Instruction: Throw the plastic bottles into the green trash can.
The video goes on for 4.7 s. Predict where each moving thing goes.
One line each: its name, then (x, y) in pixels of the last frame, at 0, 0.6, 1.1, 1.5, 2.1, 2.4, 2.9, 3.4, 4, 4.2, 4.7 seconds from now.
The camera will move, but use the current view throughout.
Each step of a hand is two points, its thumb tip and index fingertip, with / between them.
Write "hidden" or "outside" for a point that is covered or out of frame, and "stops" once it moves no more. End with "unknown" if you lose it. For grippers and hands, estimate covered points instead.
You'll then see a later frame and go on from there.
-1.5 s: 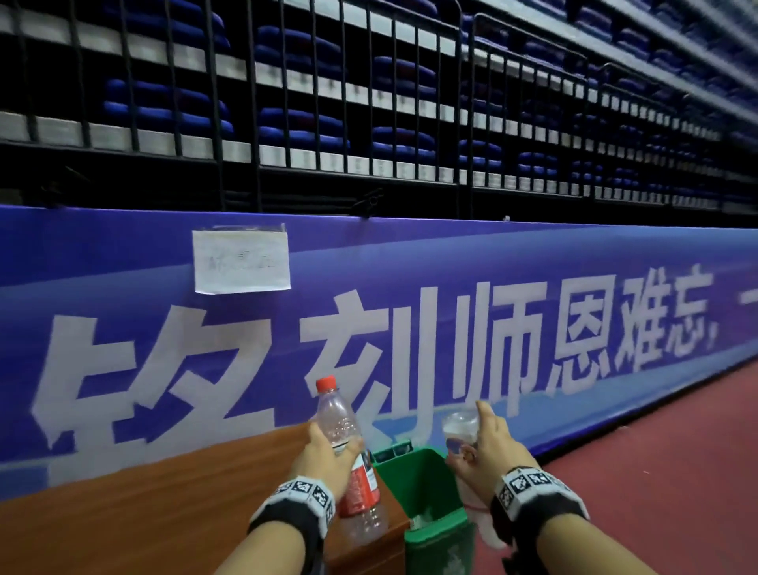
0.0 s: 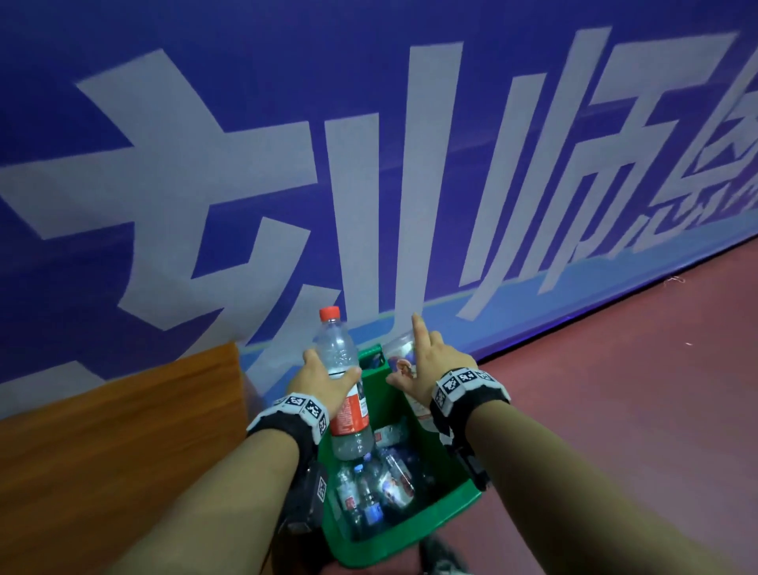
clear bottle with red cap and red-white label: (343, 385) (355, 382) (395, 474) hidden hidden hidden hidden hidden hidden hidden hidden
clear bottle with white printed label: (409, 373) (428, 403) hidden hidden hidden hidden hidden hidden hidden hidden hidden
left hand: (357, 367)/(323, 358) (371, 356)/(341, 356) (280, 398)/(183, 403) unknown
right hand: (388, 372)/(417, 311) (391, 340)/(397, 309) (304, 366)/(292, 313) unknown

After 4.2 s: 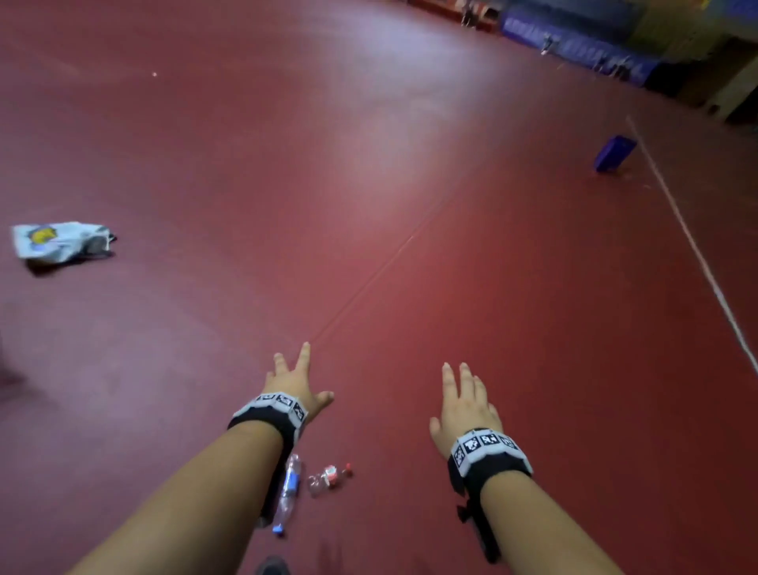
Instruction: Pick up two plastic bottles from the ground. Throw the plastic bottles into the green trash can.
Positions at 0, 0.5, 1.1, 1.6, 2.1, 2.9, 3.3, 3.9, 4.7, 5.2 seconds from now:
clear bottle with blue cap and blue label: (289, 492) (289, 492) (289, 492) (289, 492) (299, 487) (543, 232) outside hidden hidden hidden
small clear bottle with red cap and red label: (328, 478) (328, 478) (328, 491) (364, 472) (361, 461) (621, 283) outside hidden hidden hidden
left hand: (331, 393)/(304, 340) (289, 432)/(254, 401) (295, 503)/(262, 478) (309, 484)/(273, 462) (305, 494)/(288, 472) (530, 248)/(549, 213) outside unknown
right hand: (430, 415)/(448, 360) (363, 422)/(361, 376) (338, 497)/(326, 479) (371, 475)/(362, 459) (367, 470)/(360, 451) (619, 300)/(643, 270) outside unknown

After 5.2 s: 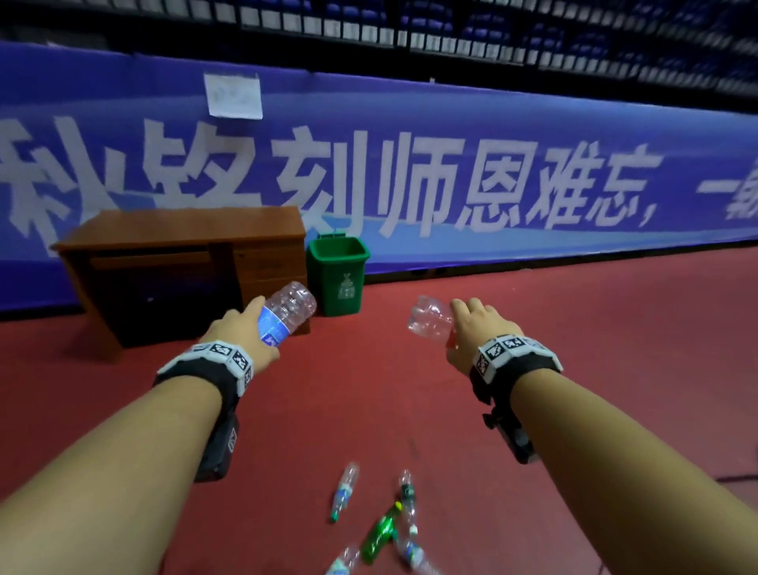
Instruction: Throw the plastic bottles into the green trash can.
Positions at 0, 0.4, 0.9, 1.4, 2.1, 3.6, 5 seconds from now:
clear bottle with blue cap and blue label: (275, 324) (377, 249) (363, 185) (351, 170) (331, 160) (344, 188) hidden
small clear bottle with red cap and red label: (439, 322) (462, 262) (414, 195) (387, 173) (354, 166) hidden hidden
left hand: (277, 352)/(259, 295) (375, 264)/(367, 229) (366, 198)/(351, 176) (354, 180)/(345, 168) (335, 166)/(323, 155) (343, 182)/(328, 176) (382, 282)/(394, 290)
right hand: (452, 339)/(454, 312) (469, 270)/(473, 255) (420, 201)/(419, 190) (388, 178)/(390, 170) (357, 171)/(356, 163) (355, 182)/(352, 177) (319, 267)/(307, 269)

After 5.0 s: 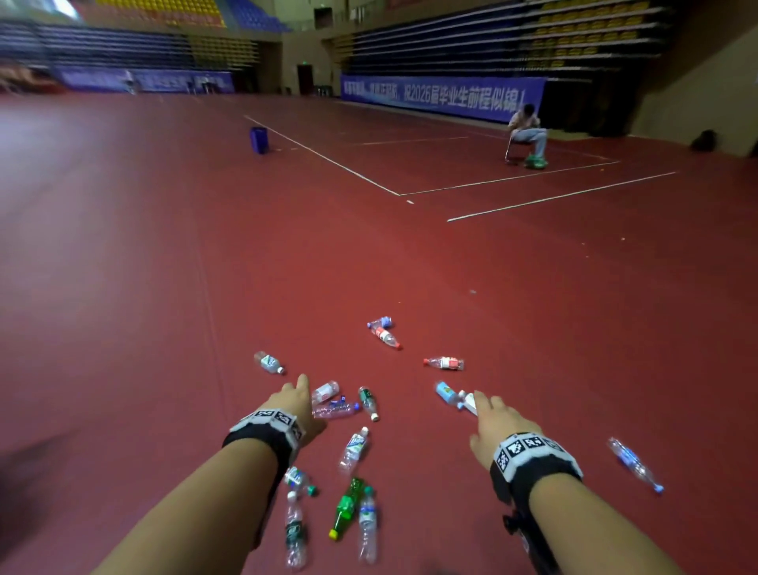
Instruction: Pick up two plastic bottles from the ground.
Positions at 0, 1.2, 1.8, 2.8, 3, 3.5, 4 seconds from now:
small purplish bottle with blue cap: (380, 322) (380, 322) (380, 322) (384, 321) (398, 311) (419, 304) (413, 318)
left hand: (327, 419)/(303, 380) (384, 218)/(376, 207) (372, 227)/(365, 224) (362, 315)/(357, 318) (373, 303)/(368, 305) (385, 316)/(387, 314) (384, 324)/(385, 326)
right hand: (473, 433)/(473, 388) (430, 224)/(431, 214) (401, 231)/(396, 223) (389, 319)/(388, 318) (401, 308)/(402, 308) (420, 302)/(422, 300) (415, 314)/(417, 314)

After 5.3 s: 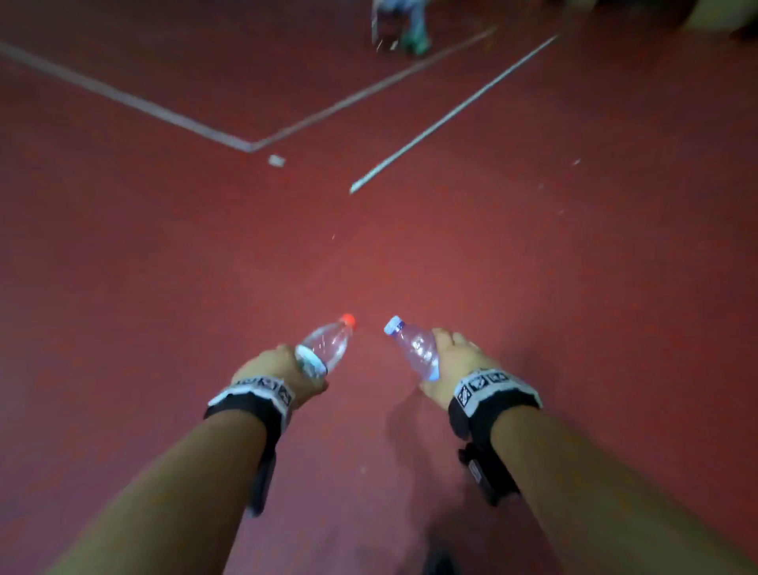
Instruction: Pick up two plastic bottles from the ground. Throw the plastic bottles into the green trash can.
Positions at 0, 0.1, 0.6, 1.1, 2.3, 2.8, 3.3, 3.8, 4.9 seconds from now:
small purplish bottle with blue cap: (419, 351) (484, 275) outside hidden hidden hidden hidden hidden hidden
clear bottle with red cap and red-white label: (311, 358) (363, 262) outside outside hidden hidden hidden hidden hidden
left hand: (329, 373)/(323, 356) (386, 285)/(362, 268) outside outside unknown
right hand: (422, 383)/(431, 333) (488, 312)/(506, 256) outside unknown

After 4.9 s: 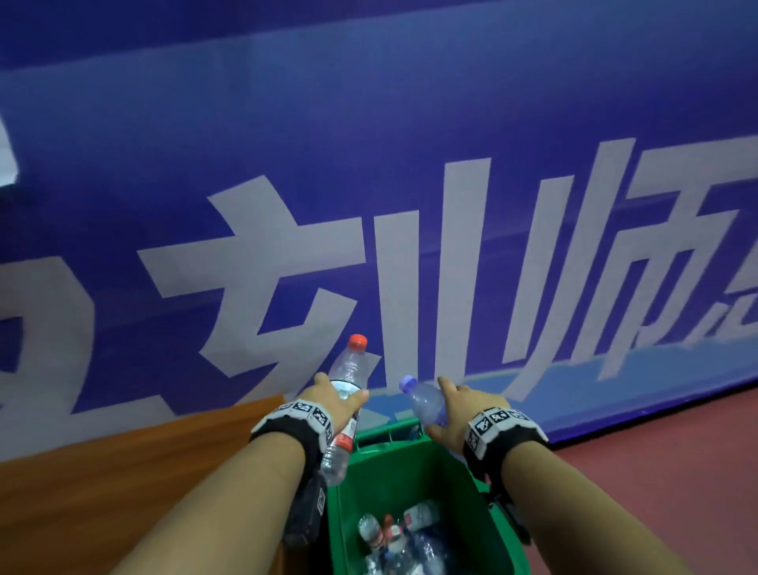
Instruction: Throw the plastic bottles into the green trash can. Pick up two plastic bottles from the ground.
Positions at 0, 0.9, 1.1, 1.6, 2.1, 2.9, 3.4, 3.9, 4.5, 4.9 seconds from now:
small purplish bottle with blue cap: (429, 403) (453, 510) hidden hidden hidden hidden hidden hidden hidden hidden
clear bottle with red cap and red-white label: (342, 405) (407, 479) (407, 479) hidden hidden hidden hidden hidden hidden hidden
left hand: (365, 391)/(325, 385) (377, 404)/(339, 394) (341, 415)/(293, 403) unknown
right hand: (426, 419)/(439, 385) (423, 409)/(424, 374) (409, 415)/(408, 373) outside unknown

